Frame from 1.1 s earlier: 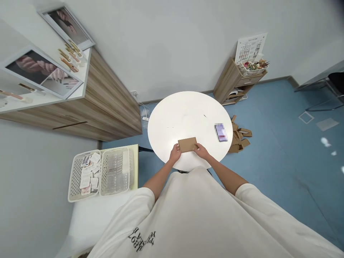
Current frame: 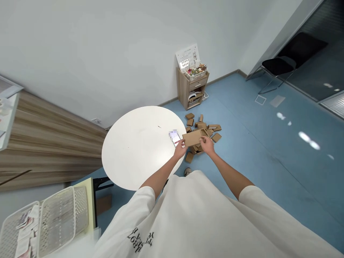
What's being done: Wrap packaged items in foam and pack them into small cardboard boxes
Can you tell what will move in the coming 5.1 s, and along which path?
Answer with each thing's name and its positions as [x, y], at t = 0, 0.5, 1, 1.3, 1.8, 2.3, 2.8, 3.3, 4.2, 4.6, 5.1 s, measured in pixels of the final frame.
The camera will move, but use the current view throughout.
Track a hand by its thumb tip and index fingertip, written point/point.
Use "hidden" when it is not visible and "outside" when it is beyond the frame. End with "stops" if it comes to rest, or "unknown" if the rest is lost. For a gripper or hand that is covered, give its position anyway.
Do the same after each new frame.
clear plastic hinged case: hidden hidden hidden hidden hidden hidden hidden hidden [32, 242] [34, 220] [117, 172]
left hand: [188, 146]/[186, 139] [195, 144]/[192, 135] [189, 145]/[188, 137] [182, 147]/[179, 139] [155, 158]/[153, 151] [112, 185]/[111, 177] [80, 214]/[78, 206] [51, 243]/[51, 232] [44, 243]/[45, 231] [44, 217]/[45, 210] [119, 172]/[120, 170]
right hand: [201, 139]/[201, 137] [208, 140]/[207, 136] [199, 142]/[197, 140] [191, 143]/[189, 140] [168, 150]/[165, 148] [126, 175]/[123, 173] [96, 195]/[94, 195] [62, 223]/[62, 222] [54, 226]/[59, 222] [55, 208]/[60, 203] [126, 168]/[126, 167]

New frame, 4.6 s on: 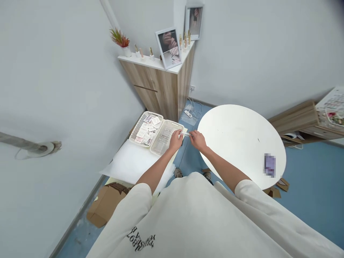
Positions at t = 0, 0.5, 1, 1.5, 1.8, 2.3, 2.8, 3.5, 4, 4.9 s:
clear plastic hinged case: [185, 134] [224, 150] [235, 158] [234, 158] [234, 159] [234, 158] [232, 159] [233, 158] stops
left hand: [182, 135]/[182, 130] [225, 149]/[225, 147] [237, 157]/[237, 156] [237, 157]/[235, 156] [237, 157]/[235, 156] [237, 157]/[235, 156] [232, 164]/[231, 156] [233, 162]/[232, 157] [212, 148]/[211, 145] [150, 133]/[153, 131]
right hand: [190, 136]/[188, 134] [234, 152]/[230, 150] [245, 158]/[242, 159] [245, 159]/[242, 162] [246, 162]/[243, 162] [248, 163]/[243, 162] [247, 159]/[243, 155] [245, 163]/[240, 160] [226, 149]/[221, 146] [174, 137]/[170, 136]

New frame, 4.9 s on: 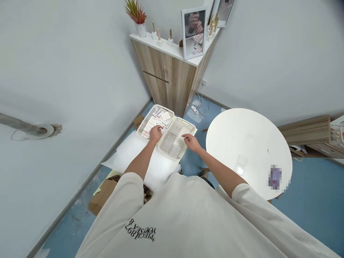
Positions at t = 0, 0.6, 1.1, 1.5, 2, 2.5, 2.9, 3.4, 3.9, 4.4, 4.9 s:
small card of press-on nails: hidden [160, 127] [180, 129] [228, 146] [273, 168] [277, 180] [270, 177] [267, 175] [265, 172] stops
left hand: [160, 130]/[162, 127] [157, 126]/[159, 125] [175, 125]/[176, 123] [212, 139]/[212, 137] [247, 156]/[243, 156] [249, 168]/[246, 167] [241, 172]/[238, 166] [241, 171]/[238, 165] [241, 161]/[239, 156] [244, 161]/[239, 155] [249, 160]/[247, 161]
right hand: [186, 139]/[182, 137] [186, 139]/[182, 137] [189, 138]/[188, 134] [220, 144]/[218, 143] [248, 164]/[247, 159] [256, 175]/[253, 173] [251, 176]/[249, 174] [250, 174]/[247, 171] [252, 166]/[249, 163] [252, 166]/[249, 163] [260, 166]/[253, 164]

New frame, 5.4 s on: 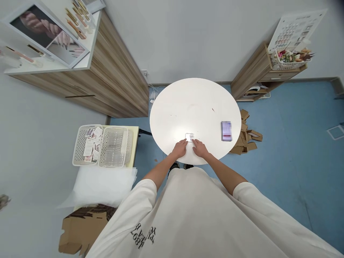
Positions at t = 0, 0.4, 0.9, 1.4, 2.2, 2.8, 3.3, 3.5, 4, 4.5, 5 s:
clear plastic hinged case: [189, 138] [190, 138] [179, 138] [167, 134] stops
small card of press-on nails: [190, 138] [190, 138] [178, 138] [166, 134] stops
left hand: [185, 148]/[188, 142] [185, 153]/[190, 144] [175, 154]/[179, 144] [163, 149]/[167, 139] [145, 153]/[148, 146] [131, 186]/[133, 177] [116, 195]/[117, 187] [116, 193]/[116, 187] [116, 189]/[112, 184] [111, 190]/[113, 186] [105, 192]/[108, 190]
right hand: [194, 147]/[193, 140] [193, 151]/[191, 141] [184, 151]/[181, 142] [171, 146]/[169, 137] [169, 150]/[166, 144] [151, 173]/[147, 169] [129, 188]/[126, 184] [125, 192]/[123, 187] [126, 189]/[126, 184] [126, 190]/[126, 185] [117, 189]/[116, 185]

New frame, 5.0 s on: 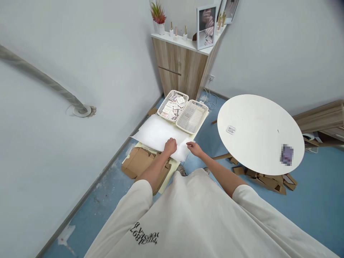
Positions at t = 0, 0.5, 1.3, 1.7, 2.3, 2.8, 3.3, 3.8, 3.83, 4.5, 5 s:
white foam sheet: [160, 135] [163, 136] [221, 133] [235, 135] [232, 137] [233, 138] [242, 136] [238, 132] [238, 132] [241, 134] [241, 134]
left hand: [176, 144]/[176, 144] [190, 149]/[191, 148] [237, 141]/[237, 133] [247, 144]/[245, 138] [243, 147]/[241, 144] [244, 146]/[242, 143] [246, 143]/[245, 141] [245, 143]/[244, 141] [245, 143]/[244, 141] [234, 130]/[238, 128] [233, 129]/[237, 128]
right hand: [188, 146]/[186, 144] [194, 142]/[189, 137] [257, 139]/[255, 133] [265, 144]/[265, 141] [257, 148]/[252, 143] [257, 148]/[256, 142] [262, 148]/[265, 144] [254, 143]/[253, 139] [254, 144]/[252, 140] [255, 146]/[252, 142] [254, 150]/[251, 146]

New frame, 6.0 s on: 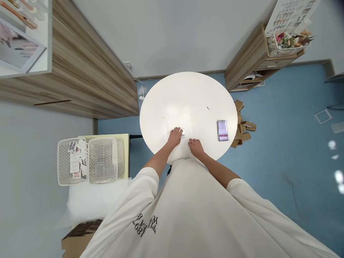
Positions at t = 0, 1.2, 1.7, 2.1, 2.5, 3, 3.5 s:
clear plastic hinged case: [182, 133] [179, 134] [182, 133] [184, 133] [184, 140] [183, 145] [183, 137]
left hand: [179, 138]/[182, 132] [177, 142]/[182, 142] [177, 141]/[182, 135] [177, 139]/[181, 133] [180, 146]/[182, 140] [182, 149]/[182, 146] [180, 140]/[181, 136]
right hand: [192, 147]/[189, 145] [189, 132]/[188, 132] [189, 129]/[188, 130] [191, 132]/[188, 128] [189, 145]/[184, 141] [188, 148]/[185, 146] [186, 137]/[185, 136]

